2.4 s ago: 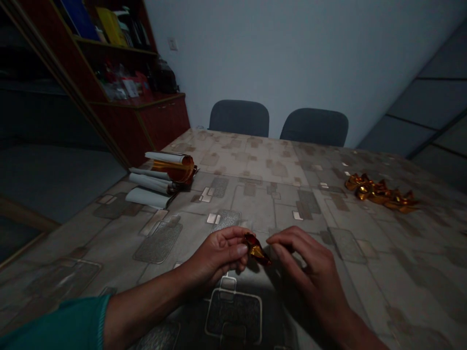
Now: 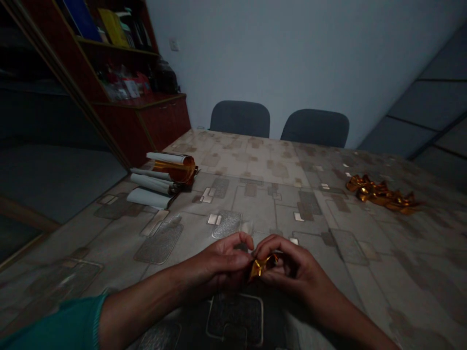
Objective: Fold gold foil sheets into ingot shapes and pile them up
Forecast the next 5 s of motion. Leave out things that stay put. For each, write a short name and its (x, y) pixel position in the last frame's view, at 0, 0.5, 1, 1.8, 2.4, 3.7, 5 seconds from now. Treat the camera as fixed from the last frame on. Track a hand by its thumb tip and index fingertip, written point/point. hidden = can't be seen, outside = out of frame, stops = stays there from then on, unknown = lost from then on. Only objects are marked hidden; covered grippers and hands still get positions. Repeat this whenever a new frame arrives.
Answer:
folded gold foil ingot: (260, 266) (259, 253) (257, 257) (256, 252) (254, 255) (255, 256) (252, 245)
left hand: (249, 260)/(253, 250) (256, 268)/(246, 248) (251, 263)/(250, 253) (251, 252)/(252, 242) (249, 258)/(248, 246) (247, 257)/(248, 244) (250, 245)/(257, 239)
right hand: (258, 278)/(260, 266) (261, 267)/(262, 253) (260, 265)/(270, 264) (259, 266)/(268, 268) (259, 265)/(268, 269) (258, 263)/(265, 269) (256, 265)/(241, 250)

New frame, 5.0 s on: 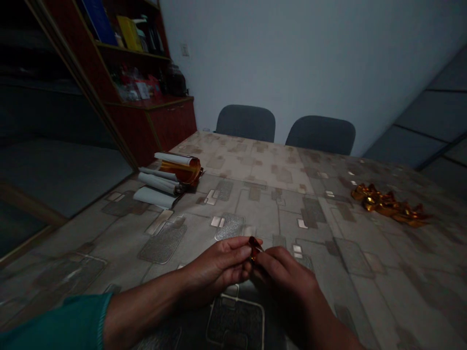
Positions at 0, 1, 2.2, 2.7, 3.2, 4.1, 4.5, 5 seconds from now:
folded gold foil ingot: (255, 250) (254, 258) (271, 250) (264, 251) (264, 253) (262, 254) (261, 247) (275, 237)
left hand: (253, 250)/(260, 244) (253, 251)/(263, 248) (259, 261)/(260, 245) (256, 252)/(260, 246) (257, 253)/(260, 244) (256, 249)/(258, 240) (257, 252)/(257, 240) (252, 240)/(250, 224)
right hand: (258, 271)/(244, 255) (260, 286)/(249, 271) (268, 257)/(267, 243) (267, 262)/(267, 238) (267, 259)/(268, 249) (258, 269)/(265, 257) (263, 257)/(264, 253) (273, 243)/(276, 237)

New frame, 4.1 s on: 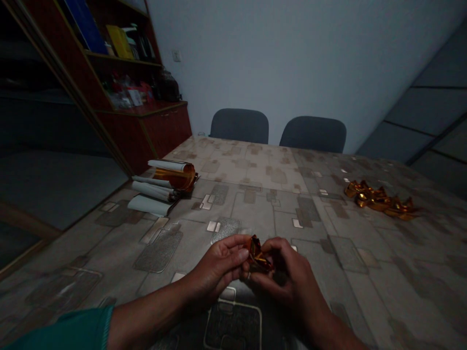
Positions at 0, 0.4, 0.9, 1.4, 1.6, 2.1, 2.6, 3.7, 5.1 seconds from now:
folded gold foil ingot: (258, 257) (257, 249) (270, 239) (279, 233) (279, 232) (260, 242) (255, 252) (257, 246) (276, 229)
left hand: (251, 252)/(254, 242) (253, 255)/(252, 243) (247, 243)/(245, 227) (246, 247)/(248, 235) (247, 249)/(248, 235) (251, 247)/(244, 239) (250, 248)/(253, 243) (250, 251)/(249, 243) (244, 244)/(248, 236)
right hand: (254, 271)/(260, 259) (258, 259)/(260, 255) (267, 245)/(271, 238) (279, 247)/(280, 216) (283, 245)/(282, 216) (263, 250)/(258, 239) (254, 267)/(252, 267) (259, 259)/(263, 238) (278, 234)/(279, 228)

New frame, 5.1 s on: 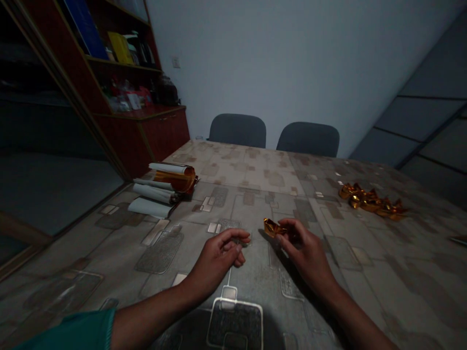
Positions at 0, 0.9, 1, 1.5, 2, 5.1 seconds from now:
folded gold foil ingot: (275, 229) (380, 219) (373, 220) (357, 204) (358, 204) hidden
left hand: (245, 244)/(248, 237) (244, 247)/(248, 244) (244, 248)/(248, 244) (245, 247)/(249, 246) (244, 246)/(249, 245) (65, 126)/(59, 138)
right hand: (277, 234)/(278, 229) (374, 220)/(378, 224) (367, 219)/(370, 220) (350, 204)/(356, 205) (349, 202)/(357, 203) (268, 241)/(270, 248)

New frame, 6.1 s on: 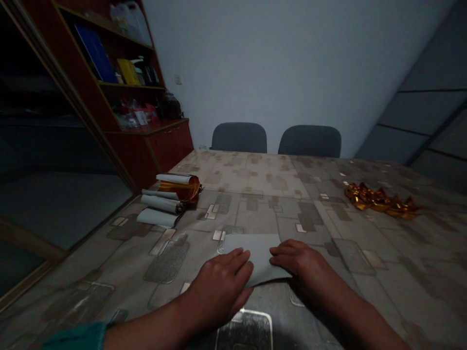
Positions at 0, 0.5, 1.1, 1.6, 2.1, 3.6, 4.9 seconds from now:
gold foil sheet with white back: (255, 257) (267, 268) (269, 266) (271, 274) stops
left hand: (244, 286)/(252, 272) (244, 284)/(248, 285) (247, 272)/(253, 273) (248, 280)/(260, 272) (242, 273)/(255, 269) outside/(281, 279) outside/(277, 282)
right hand: (283, 264)/(266, 269) (300, 281)/(287, 283) (293, 275)/(291, 287) (295, 281)/(301, 299) (290, 268)/(292, 277) (290, 261)/(296, 273) (291, 259)/(293, 261)

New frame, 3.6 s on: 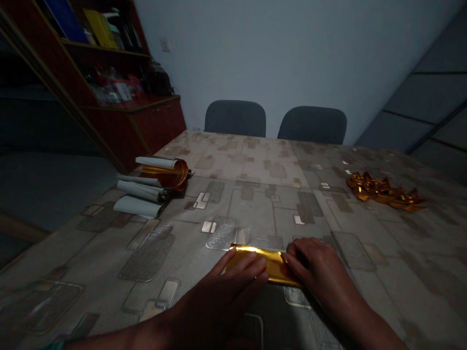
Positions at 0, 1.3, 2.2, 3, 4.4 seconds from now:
left hand: outside/(275, 278) (250, 349)/(271, 278) outside/(265, 282) (203, 319)/(240, 277) (223, 307)/(249, 282)
right hand: (286, 254)/(291, 267) (286, 252)/(289, 254) (282, 319)/(272, 286) (303, 319)/(283, 296) (289, 284)/(279, 286)

